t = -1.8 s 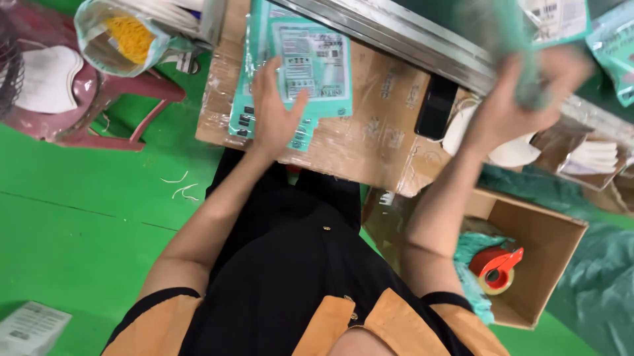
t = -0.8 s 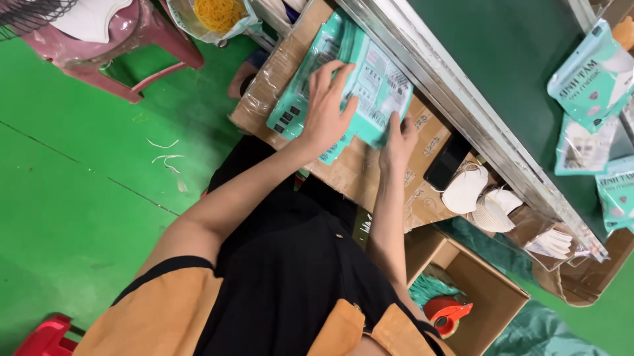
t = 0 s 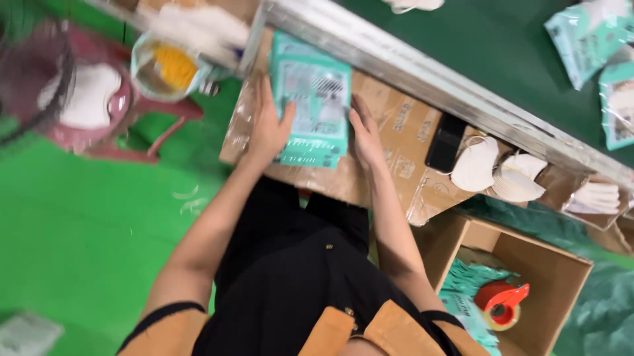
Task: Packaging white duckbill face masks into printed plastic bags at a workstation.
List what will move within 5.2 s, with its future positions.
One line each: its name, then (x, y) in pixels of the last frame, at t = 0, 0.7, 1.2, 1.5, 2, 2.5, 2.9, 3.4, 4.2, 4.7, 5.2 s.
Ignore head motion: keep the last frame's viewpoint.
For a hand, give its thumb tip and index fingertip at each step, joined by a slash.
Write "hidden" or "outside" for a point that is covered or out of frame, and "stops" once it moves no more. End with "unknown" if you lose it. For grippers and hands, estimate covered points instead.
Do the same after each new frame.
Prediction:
stack of empty teal bags: (310, 101) (342, 94) stops
bunch of white masks: (414, 5) (399, 75) (400, 146) (401, 150) (407, 143) (345, 146) (344, 147) (363, 131) (373, 151) (380, 165) (375, 171)
teal printed mask bag: hidden hidden hidden hidden hidden (318, 86) (339, 91) (342, 87) (398, 137) (385, 163) (382, 162)
left hand: (295, 102)/(275, 68) (398, 100)/(420, 93) (378, 167)/(394, 106) (377, 158)/(383, 127) (380, 154)/(387, 119) (311, 135)/(319, 129) (337, 120)/(341, 114) (352, 129)/(338, 113) (396, 134)/(400, 124) (374, 128)/(366, 129) (392, 144)/(391, 137)
right hand: (351, 113)/(357, 95) (429, 146)/(471, 123) (390, 166)/(432, 135) (389, 163)/(442, 134) (406, 155)/(413, 142) (368, 141)/(369, 132) (353, 138)/(359, 134) (374, 132)/(381, 121) (411, 150)/(428, 136) (428, 146)/(426, 147) (394, 151)/(397, 145)

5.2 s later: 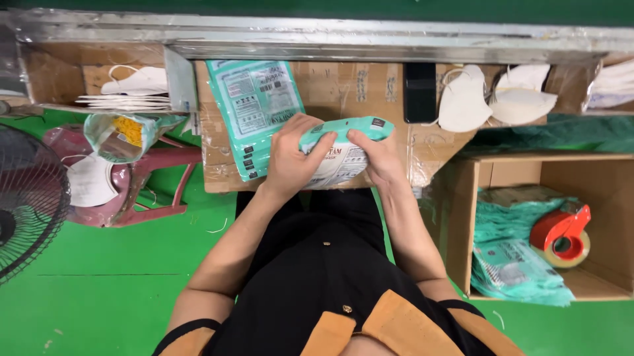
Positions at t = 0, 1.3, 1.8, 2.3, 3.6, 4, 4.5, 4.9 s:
stack of empty teal bags: (256, 111) (260, 116) (276, 119) (291, 118) (285, 114) stops
teal printed mask bag: (342, 150) hidden hidden hidden outside outside outside hidden
left hand: (330, 136)/(327, 129) (236, 136)/(220, 116) (249, 127)/(235, 103) (258, 127)/(234, 108) (373, 194)/(382, 182) (359, 171)/(366, 157) (271, 3)/outside (297, 14)/outside
right hand: (353, 134)/(356, 126) (290, 135)/(303, 102) (296, 121)/(311, 91) (319, 119)/(325, 93) (361, 119)/(343, 105) (357, 121)/(339, 105) (359, 115)/(340, 99) (371, 123)/(391, 99)

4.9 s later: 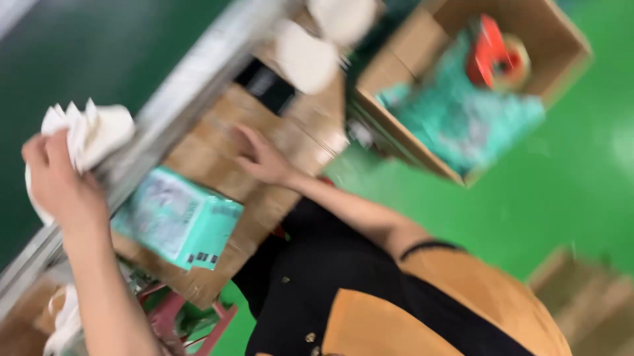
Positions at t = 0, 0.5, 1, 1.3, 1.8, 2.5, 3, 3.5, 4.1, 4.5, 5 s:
bunch of white masks: (84, 143) (236, 165) (262, 163) (263, 152) (228, 179) (229, 200) (213, 189) (187, 174) (226, 218) (226, 220) (231, 215)
teal printed mask bag: hidden hidden hidden hidden (123, 238) (81, 268) (111, 241) (127, 213) (127, 270) (142, 267) (133, 272)
left hand: (76, 165)/(79, 136) (258, 184)/(188, 155) (267, 175)/(211, 152) (259, 176)/(221, 159) (193, 229)/(187, 216) (168, 227)/(161, 227) (190, 216)/(187, 210) (245, 214)/(244, 206) (149, 243)/(141, 239) (152, 242)/(158, 246) (172, 234)/(169, 228)
right hand: (237, 160)/(230, 130) (254, 176)/(237, 137) (253, 181)/(244, 123) (267, 162)/(255, 140) (226, 169)/(214, 157) (207, 200)/(206, 191) (195, 191)/(192, 175) (212, 184)/(211, 181) (204, 168)/(198, 160) (213, 169)/(212, 169) (205, 197)/(203, 192)

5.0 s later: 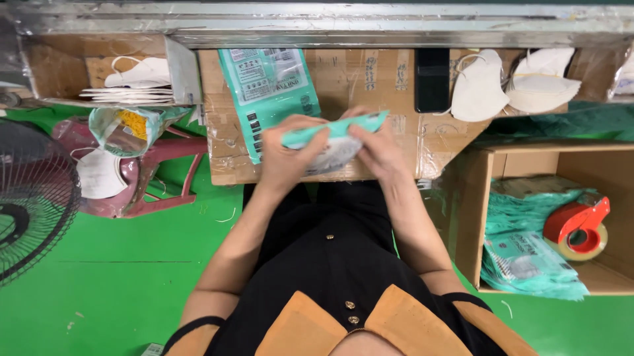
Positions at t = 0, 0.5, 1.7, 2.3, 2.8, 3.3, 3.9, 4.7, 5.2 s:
teal printed mask bag: (332, 141) outside stops
bunch of white masks: hidden outside (377, 139) (380, 129) (304, 105) (328, 115) (321, 136) (319, 85) (328, 120)
teal printed mask bag: hidden hidden hidden hidden (253, 79) (262, 86) (290, 85) (306, 85) (333, 160)
left hand: (323, 131)/(323, 124) outside (370, 152)/(355, 99) (349, 140)/(336, 107) (281, 98)/(280, 87) (272, 97)/(269, 96) (295, 115)/(294, 107) (317, 117)/(305, 101) (336, 152)/(335, 122)
right hand: (351, 125)/(351, 119) (395, 36)/outside (363, 148)/(379, 120) (391, 136)/(395, 121) (325, 94)/(326, 82) (339, 112)/(343, 105) (329, 124)/(338, 115) (339, 127)/(334, 116) (349, 154)/(359, 135)

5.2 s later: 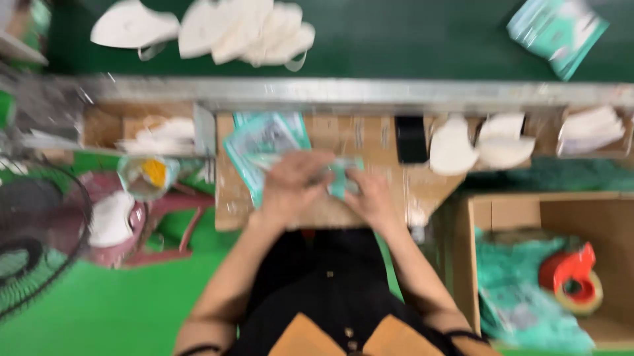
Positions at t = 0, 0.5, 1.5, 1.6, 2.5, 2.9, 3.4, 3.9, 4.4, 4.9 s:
bunch of white masks: (322, 154) (330, 187) hidden hidden hidden hidden hidden hidden hidden hidden
teal printed mask bag: (322, 173) (342, 171) (468, 80) stops
bunch of white masks: (248, 32) (257, 30) (268, 28) (266, 29) (370, 168) (377, 160) (307, 169) (319, 161) (317, 135) hidden
teal printed mask bag: (260, 146) (260, 146) (260, 146) (260, 146) (260, 146) (260, 146) (262, 133) (299, 119) (293, 122) (320, 156)
left hand: (327, 176)/(326, 150) (301, 157)/(298, 157) (294, 46)/(282, 10) (284, 42)/(290, 19) (367, 191)/(358, 142) (306, 172)/(306, 159) (289, 160)/(288, 155) (292, 160)/(278, 149) (313, 169)/(312, 160) (325, 160)/(323, 143)
right hand: (340, 183)/(349, 167) (382, 145)/(380, 145) (383, 102)/(396, 78) (374, 124)/(383, 103) (359, 185)/(389, 149) (389, 166)/(391, 156) (316, 160)/(316, 151) (331, 152)/(336, 145) (333, 162)/(331, 157) (336, 171)/(345, 152)

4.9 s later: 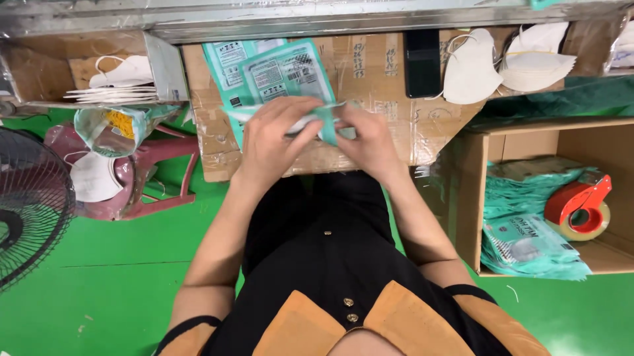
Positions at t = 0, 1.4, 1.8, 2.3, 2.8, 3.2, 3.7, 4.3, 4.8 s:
teal printed mask bag: (307, 119) outside stops
bunch of white masks: hidden outside (396, 74) (387, 122) (396, 125) (396, 116) (335, 129) (332, 123) (323, 92)
teal printed mask bag: (287, 77) (287, 77) (287, 77) (287, 77) (287, 77) (287, 77) (282, 91) (286, 81) (262, 59)
left hand: (315, 120)/(311, 98) outside (370, 93)/(391, 70) (381, 146)/(367, 82) (385, 139)/(370, 82) (332, 137)/(332, 119) (306, 136)/(312, 121) (323, 126)/(319, 119) (304, 105)/(299, 98)
right hand: (330, 128)/(340, 105) (401, 10)/outside (398, 88)/(410, 55) (377, 138)/(414, 93) (385, 143)/(398, 117) (410, 132)/(420, 115) (354, 119)/(352, 108) (340, 113)/(346, 106) (343, 115)/(339, 107)

